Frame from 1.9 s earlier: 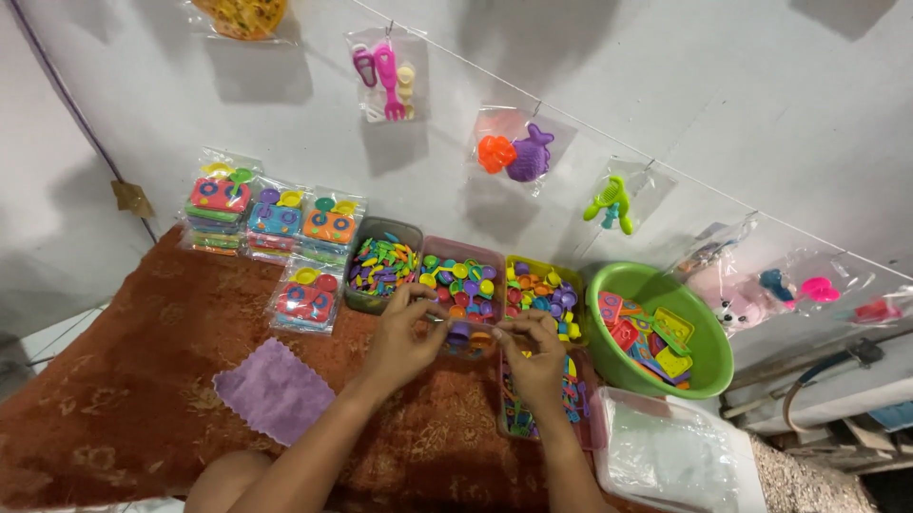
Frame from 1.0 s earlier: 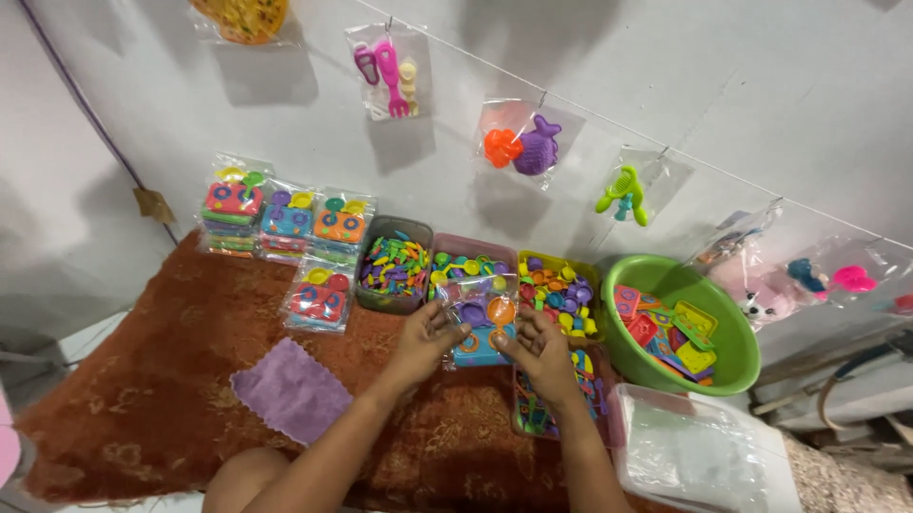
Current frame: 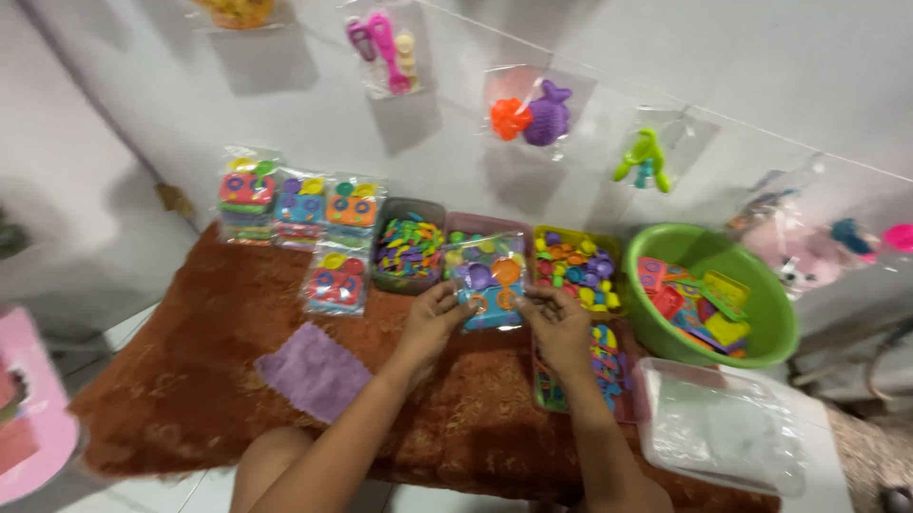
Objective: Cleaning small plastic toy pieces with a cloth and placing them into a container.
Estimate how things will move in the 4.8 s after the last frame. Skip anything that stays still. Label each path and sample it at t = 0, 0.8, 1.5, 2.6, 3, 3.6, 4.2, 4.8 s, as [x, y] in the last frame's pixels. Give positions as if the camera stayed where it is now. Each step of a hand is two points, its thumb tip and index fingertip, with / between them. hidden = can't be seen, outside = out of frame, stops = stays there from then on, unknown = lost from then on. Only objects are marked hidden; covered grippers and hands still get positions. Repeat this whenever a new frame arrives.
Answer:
clear bag with blue toy stove set: [489, 285] [328, 268] [332, 275] [291, 256] stops
purple and white cloth: [314, 372] [314, 372] [314, 372] [348, 357] [341, 353] [498, 417] [440, 292] [445, 286]
green toy stove: [720, 304] [720, 304] [720, 304] [720, 304] [720, 304] [720, 304] [720, 304] [692, 287]
left hand: [476, 305]/[466, 284] [311, 270]/[303, 258] [323, 269]/[309, 262] [358, 369]/[344, 352] [360, 369]/[342, 353] [423, 389]/[439, 387] [394, 276]/[407, 277] [412, 279]/[413, 298]
right hand: [514, 300]/[527, 289] [509, 307]/[517, 289] [492, 337]/[494, 315] [540, 437]/[545, 438] [500, 449]/[503, 446] [483, 441]/[487, 420] [641, 289]/[639, 280] [698, 302]/[702, 295]

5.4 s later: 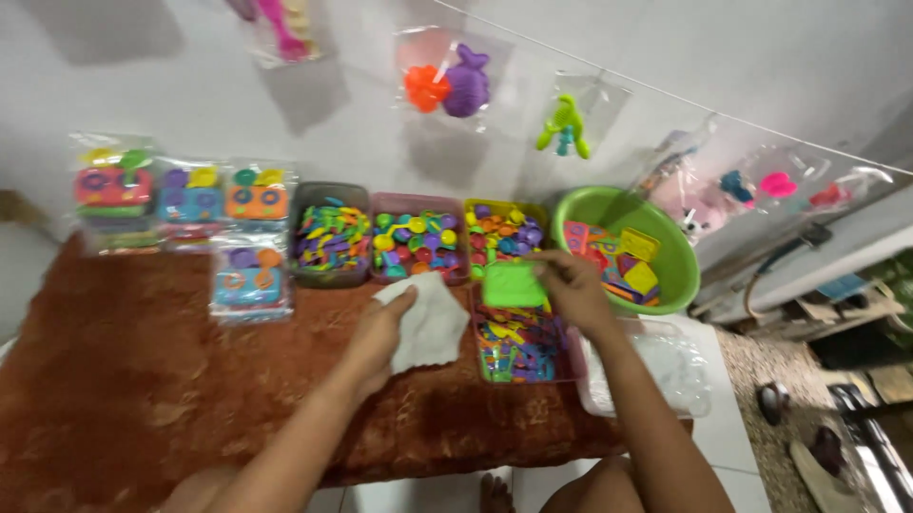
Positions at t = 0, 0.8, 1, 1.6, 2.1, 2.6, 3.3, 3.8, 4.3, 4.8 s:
purple and white cloth: [425, 322] [404, 326] [402, 324] [470, 286] [462, 284] [448, 294] [461, 288] [460, 296] [488, 285] [426, 321]
green toy stove: [514, 284] [417, 316] [421, 309] [450, 272] [442, 272] [428, 311] [434, 310] [421, 300] [410, 304] hidden
left hand: [422, 279]/[419, 298] [412, 311]/[388, 293] [416, 305]/[392, 289] [439, 303]/[438, 266] [433, 294]/[453, 286] [421, 296]/[423, 271] [447, 317]/[439, 275] [433, 319]/[410, 254] [407, 298]/[396, 271] [417, 300]/[423, 285]
right hand: [543, 274]/[532, 256] [416, 358]/[416, 339] [415, 330]/[415, 311] [439, 272]/[451, 276] [448, 301]/[430, 299] [436, 318]/[433, 288] [462, 292]/[448, 302] [460, 291]/[452, 293] [483, 276]/[488, 280] [456, 304]/[509, 269]

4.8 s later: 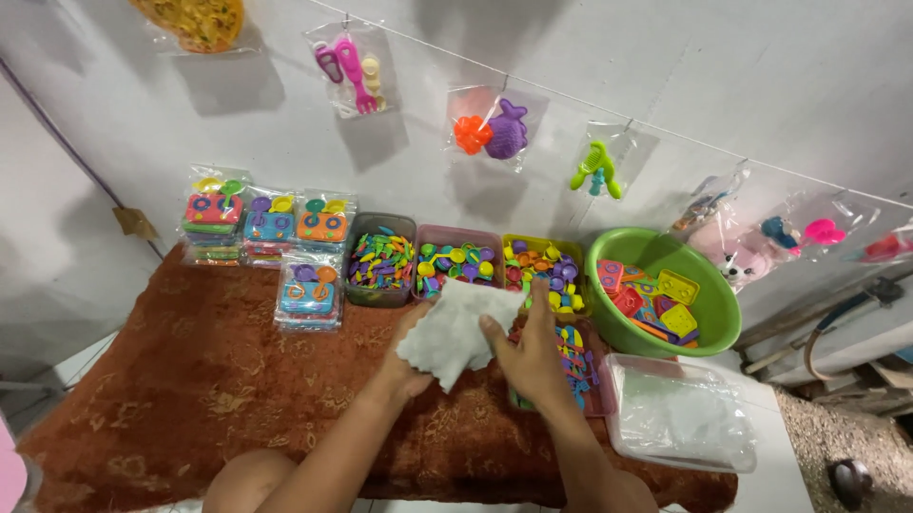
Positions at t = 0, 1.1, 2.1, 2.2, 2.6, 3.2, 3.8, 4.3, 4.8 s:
purple and white cloth: [456, 331] [474, 318] [484, 331] [479, 329] [468, 312] [460, 308] [434, 318] [434, 317] [439, 328]
green toy stove: hidden [468, 296] [456, 313] [461, 321] [452, 318] [445, 341] [422, 328] [403, 318] [414, 323]
left hand: [447, 310]/[452, 296] [472, 318]/[464, 277] [473, 325]/[464, 284] [462, 323]/[452, 281] [445, 305]/[449, 285] [440, 306]/[463, 297] [370, 281]/[427, 283] [365, 285]/[407, 290] [373, 283]/[433, 276]
right hand: [487, 314]/[538, 281] [481, 317]/[452, 313] [500, 316]/[479, 317] [490, 319]/[472, 291] [465, 322]/[458, 282] [453, 337]/[450, 289] [424, 373]/[406, 328] [424, 370]/[403, 321] [438, 348]/[422, 318]

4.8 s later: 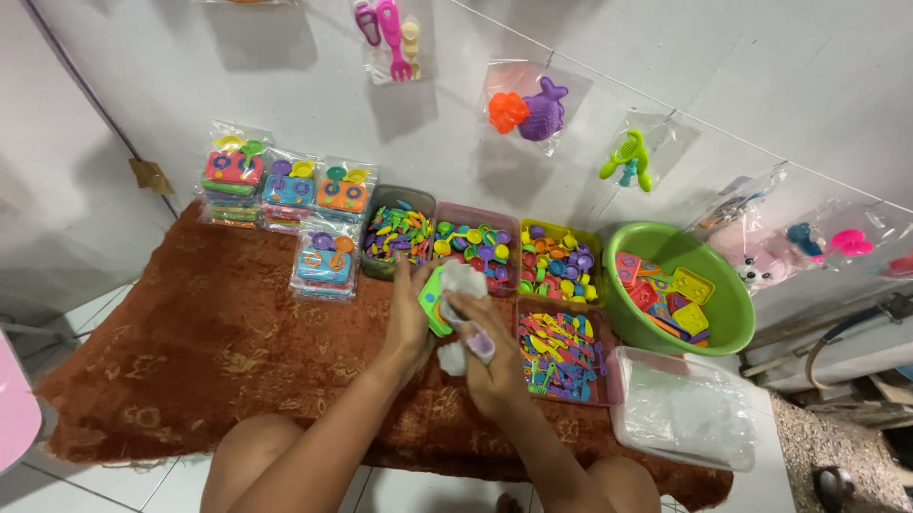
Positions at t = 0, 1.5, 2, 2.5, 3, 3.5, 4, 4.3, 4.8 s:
purple and white cloth: [464, 309] [459, 309] [477, 323] [478, 323] [454, 316] [458, 326] [481, 321] [474, 317] [488, 318]
green toy stove: [434, 302] hidden [462, 271] [467, 287] [443, 286] [459, 288] [485, 285] [482, 289] [478, 298]
left hand: [396, 258]/[455, 256] [440, 269]/[457, 276] [458, 269]/[461, 257] [462, 267]/[480, 248] [421, 263]/[455, 251] [454, 271]/[472, 255] [488, 295]/[486, 255] [474, 298]/[473, 265] [484, 324]/[501, 275]
right hand: [461, 330]/[447, 298] [461, 360]/[451, 275] [469, 316]/[471, 297] [476, 323]/[477, 284] [446, 328]/[446, 289] [465, 314]/[468, 280] [492, 298]/[495, 261] [487, 298]/[484, 266] [510, 294]/[488, 298]

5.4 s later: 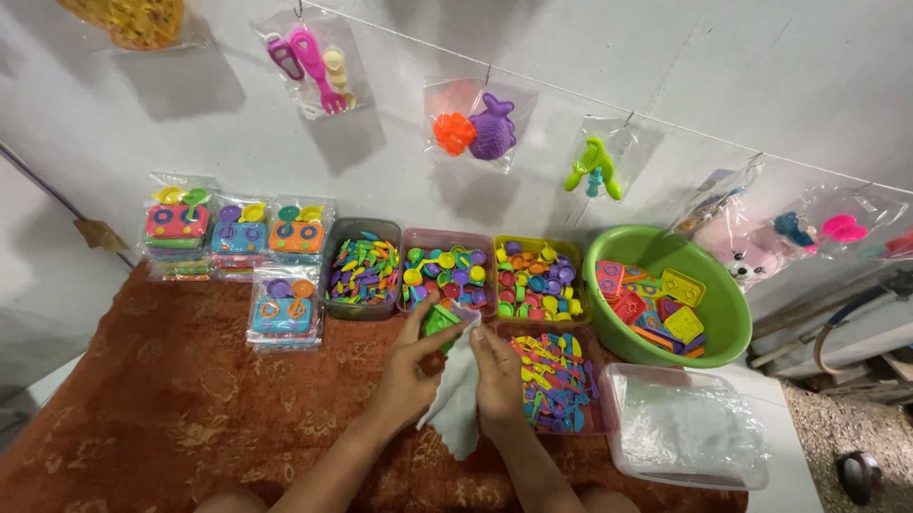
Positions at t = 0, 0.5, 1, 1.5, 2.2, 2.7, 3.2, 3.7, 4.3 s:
purple and white cloth: [458, 385] [471, 385] [463, 372] [464, 368] [452, 340] [455, 348] [448, 344] [447, 352] [436, 355]
green toy stove: [442, 328] [456, 357] [444, 320] [442, 324] [439, 328] [449, 342] [437, 336] [436, 334] [423, 326]
left hand: [456, 367]/[467, 324] [446, 391]/[474, 316] [458, 377]/[473, 314] [454, 369]/[472, 317] [435, 335]/[441, 297] [444, 350]/[454, 312] [424, 343]/[445, 320] [432, 328]/[447, 313] [408, 321]/[433, 308]
right hand: [477, 335]/[455, 329] [482, 337]/[462, 331] [454, 349]/[477, 306] [451, 368]/[460, 325] [459, 350]/[451, 368] [466, 342]/[450, 330] [454, 345]/[446, 315] [452, 339]/[440, 310] [442, 355]/[438, 319]

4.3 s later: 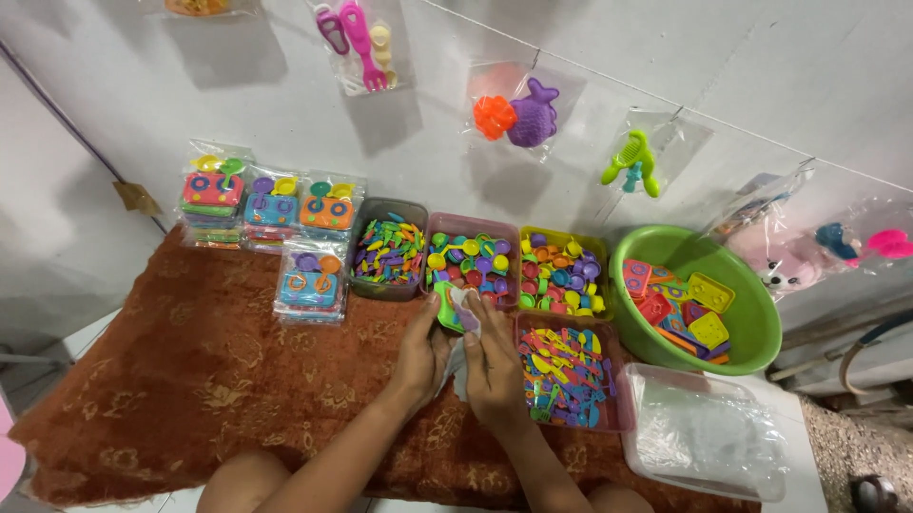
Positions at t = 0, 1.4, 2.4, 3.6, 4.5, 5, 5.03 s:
purple and white cloth: [461, 338] [473, 341] [484, 342] [487, 344] [475, 328] [481, 344] [481, 344]
green toy stove: [448, 308] [467, 317] [461, 317] [465, 320] [454, 318] [446, 306] [446, 304]
left hand: [434, 301]/[459, 291] [466, 308]/[476, 303] [489, 334]/[463, 286] [451, 319]/[472, 286] [438, 301]/[459, 302] [415, 282]/[450, 286] [413, 281]/[449, 284]
right hand: [468, 338]/[466, 302] [478, 328]/[467, 300] [490, 316]/[467, 336] [494, 312]/[472, 300] [485, 325]/[464, 303] [491, 324]/[467, 315] [492, 325]/[470, 307]

